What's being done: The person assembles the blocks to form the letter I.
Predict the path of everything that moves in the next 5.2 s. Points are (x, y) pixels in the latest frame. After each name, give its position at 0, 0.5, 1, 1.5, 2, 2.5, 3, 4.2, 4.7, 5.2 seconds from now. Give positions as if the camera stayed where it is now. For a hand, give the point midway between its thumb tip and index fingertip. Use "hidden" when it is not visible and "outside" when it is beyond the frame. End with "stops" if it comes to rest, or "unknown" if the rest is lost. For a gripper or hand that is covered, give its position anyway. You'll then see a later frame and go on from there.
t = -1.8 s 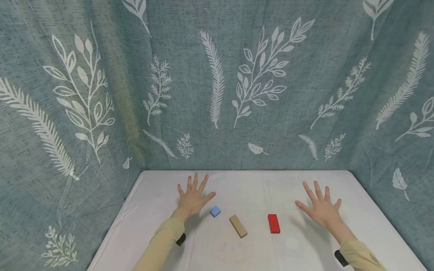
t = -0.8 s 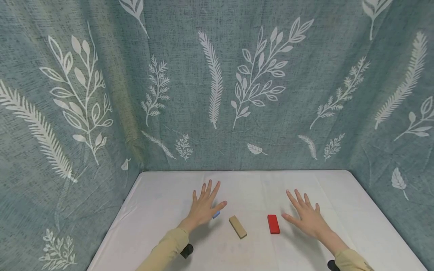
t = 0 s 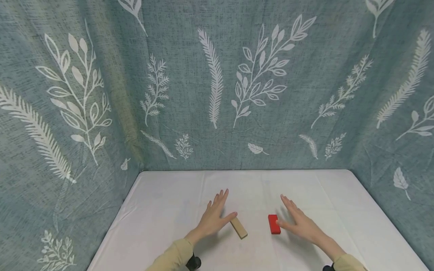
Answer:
left hand: (223, 198) (228, 206) (229, 216) (228, 222) stops
right hand: (268, 205) (265, 209) (265, 213) (263, 217) (264, 219) (264, 221) (265, 221) (265, 218) (263, 219) (260, 225)

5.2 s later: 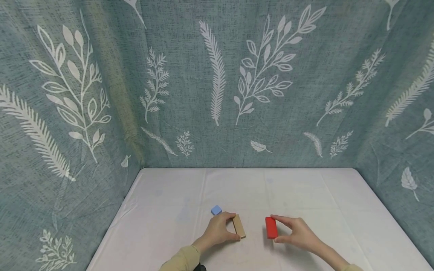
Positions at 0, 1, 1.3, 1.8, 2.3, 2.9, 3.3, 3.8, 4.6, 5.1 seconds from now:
red rectangular block: (271, 227) (266, 240) (265, 242) (265, 245) stops
right hand: (262, 224) (256, 238) (255, 239) (255, 242) stops

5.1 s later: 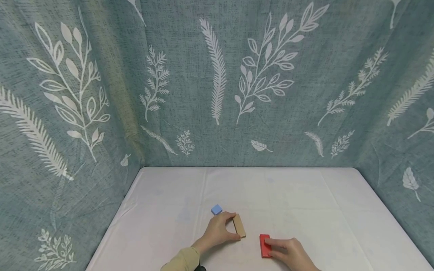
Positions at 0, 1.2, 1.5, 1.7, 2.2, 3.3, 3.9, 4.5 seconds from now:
long natural wood block: (239, 226) (238, 218) (238, 210) (239, 206) (243, 199) (262, 198) (263, 206) (265, 215)
left hand: (230, 223) (229, 215) (228, 207) (229, 203) (233, 196) (250, 196) (252, 203) (253, 212)

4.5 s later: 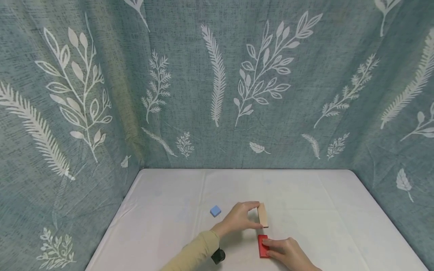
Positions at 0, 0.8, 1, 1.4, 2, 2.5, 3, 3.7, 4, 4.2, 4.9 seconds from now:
long natural wood block: (263, 215) (261, 220) (262, 220) (261, 221) (261, 223) stops
left hand: (252, 212) (251, 217) (252, 218) (251, 218) stops

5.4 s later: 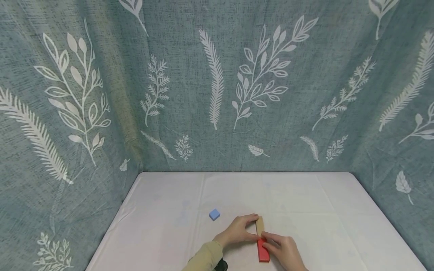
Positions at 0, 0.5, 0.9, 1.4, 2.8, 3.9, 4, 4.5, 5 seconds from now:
left hand: (251, 224) (251, 224) (251, 224) (250, 224) (226, 204) (208, 211) stops

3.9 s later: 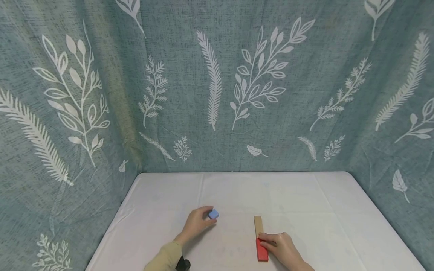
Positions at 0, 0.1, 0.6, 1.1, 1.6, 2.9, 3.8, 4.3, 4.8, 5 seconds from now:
small blue square block: (214, 215) (214, 215) (213, 214) (213, 214) (213, 214) (222, 200) (235, 189) (246, 187) (254, 195) (254, 196)
left hand: (207, 212) (207, 212) (205, 212) (205, 213) (205, 213) (213, 198) (225, 187) (236, 185) (243, 192) (243, 194)

